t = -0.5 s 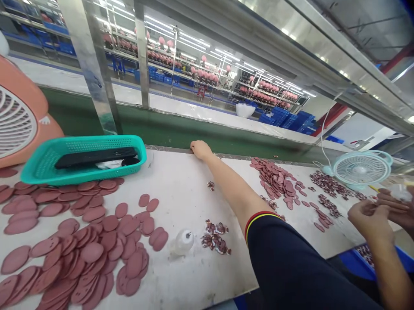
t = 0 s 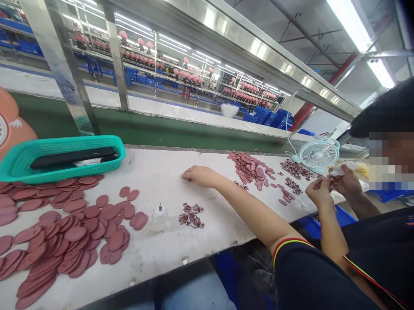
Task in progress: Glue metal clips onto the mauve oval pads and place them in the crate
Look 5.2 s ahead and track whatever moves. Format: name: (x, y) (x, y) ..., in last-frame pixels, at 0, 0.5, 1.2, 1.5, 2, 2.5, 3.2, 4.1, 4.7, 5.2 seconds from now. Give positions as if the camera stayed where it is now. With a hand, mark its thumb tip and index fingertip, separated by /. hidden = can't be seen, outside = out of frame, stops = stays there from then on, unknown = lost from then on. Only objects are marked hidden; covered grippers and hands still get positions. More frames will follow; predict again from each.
small metal clip: (185, 177) (181, 234) outside outside outside outside outside outside outside outside
right hand: (185, 180)/(183, 175) (181, 235)/(179, 232) outside outside outside outside outside outside outside outside

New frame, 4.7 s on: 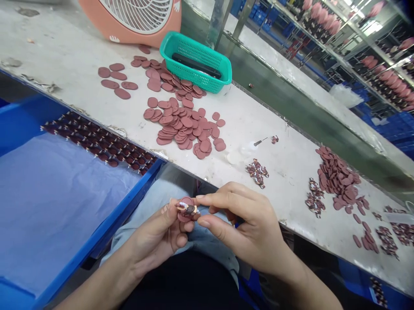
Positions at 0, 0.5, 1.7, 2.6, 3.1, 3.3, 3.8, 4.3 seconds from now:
translucent glue bottle: (241, 153) (241, 153) (241, 153) (241, 153) (241, 153) (241, 153) (241, 153) (225, 196)
mauve oval pad: (186, 209) (186, 209) (105, 167) (115, 167) (117, 162) stops
small metal clip: (188, 209) (188, 214) (98, 173) hidden hidden hidden hidden hidden
left hand: (181, 201)/(191, 206) (188, 211)/(188, 211) (105, 169)/(103, 174) (117, 170)/(111, 168) (123, 164)/(118, 160) (122, 163)/(117, 161) (194, 180)/(196, 153) (196, 195)/(204, 200)
right hand: (200, 218)/(193, 202) (196, 219)/(189, 212) (134, 208)/(132, 199) (176, 199)/(172, 195) (181, 197)/(176, 194) (183, 196)/(178, 192) (231, 164)/(254, 150) (219, 188)/(215, 181)

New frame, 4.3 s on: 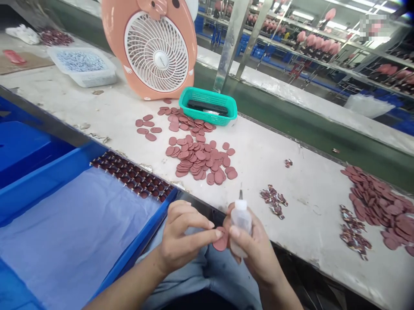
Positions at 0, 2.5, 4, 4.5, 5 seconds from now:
translucent glue bottle: (240, 229) hidden (242, 192) stops
mauve oval pad: (221, 239) (181, 241) hidden hidden (193, 231)
small metal clip: (289, 163) (289, 163) (289, 163) (289, 160) (300, 162)
left hand: (212, 228)/(219, 233) (176, 242)/(188, 228) unknown

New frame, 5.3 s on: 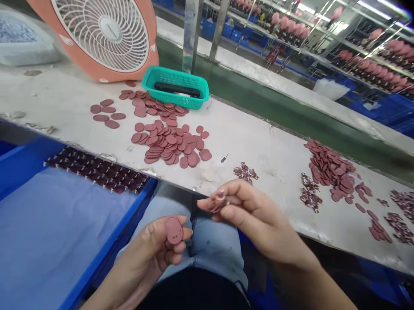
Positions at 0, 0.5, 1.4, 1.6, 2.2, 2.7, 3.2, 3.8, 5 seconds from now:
mauve oval pad: (173, 231) (173, 241) (171, 238) (172, 237) (166, 240) (163, 237) (161, 234) (157, 224) (126, 203)
small metal clip: (218, 201) (184, 232) (180, 237) (179, 239) (180, 253) (174, 249) (169, 239) (163, 224) (118, 213)
left hand: (171, 221)/(182, 219) (168, 232)/(177, 247) (170, 227)/(179, 239) (170, 226)/(180, 235) (169, 232)/(178, 256) (164, 228)/(177, 244) (159, 224)/(171, 238) (152, 215)/(161, 225) (122, 211)/(122, 215)
right hand: (222, 208)/(214, 199) (185, 241)/(175, 236) (182, 243)/(174, 240) (181, 245)/(174, 241) (180, 252)/(168, 252) (175, 247)/(165, 249) (165, 256)/(157, 229) (165, 229)/(156, 217) (123, 219)/(120, 213)

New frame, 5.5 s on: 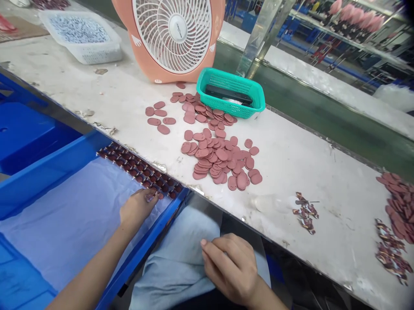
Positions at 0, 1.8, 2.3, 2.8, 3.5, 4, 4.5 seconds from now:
translucent glue bottle: (273, 203) (287, 257) (303, 293) outside outside outside hidden
mauve oval pad: (232, 183) (237, 278) (224, 266) (229, 277) (226, 276) (224, 276) (228, 280)
left hand: (161, 194)/(155, 194) (235, 270)/(240, 263) (225, 272)/(224, 247) (237, 295)/(231, 257) (234, 292)/(226, 255) (228, 292)/(224, 256) (240, 300)/(228, 260)
right hand: (209, 250)/(201, 245) (279, 276)/(266, 235) unknown

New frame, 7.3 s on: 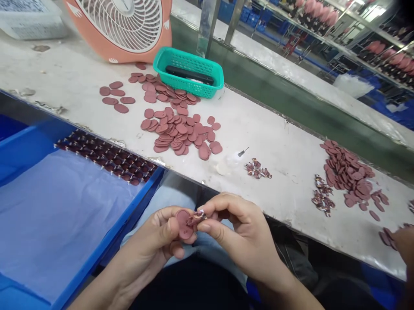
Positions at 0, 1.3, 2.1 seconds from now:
small metal clip: (197, 216) (189, 252) (181, 238)
left hand: (182, 216)/(193, 221) (186, 235)/(192, 230) (180, 218)/(185, 227)
right hand: (196, 223)/(198, 217) (196, 251)/(183, 245) (188, 237)/(183, 238)

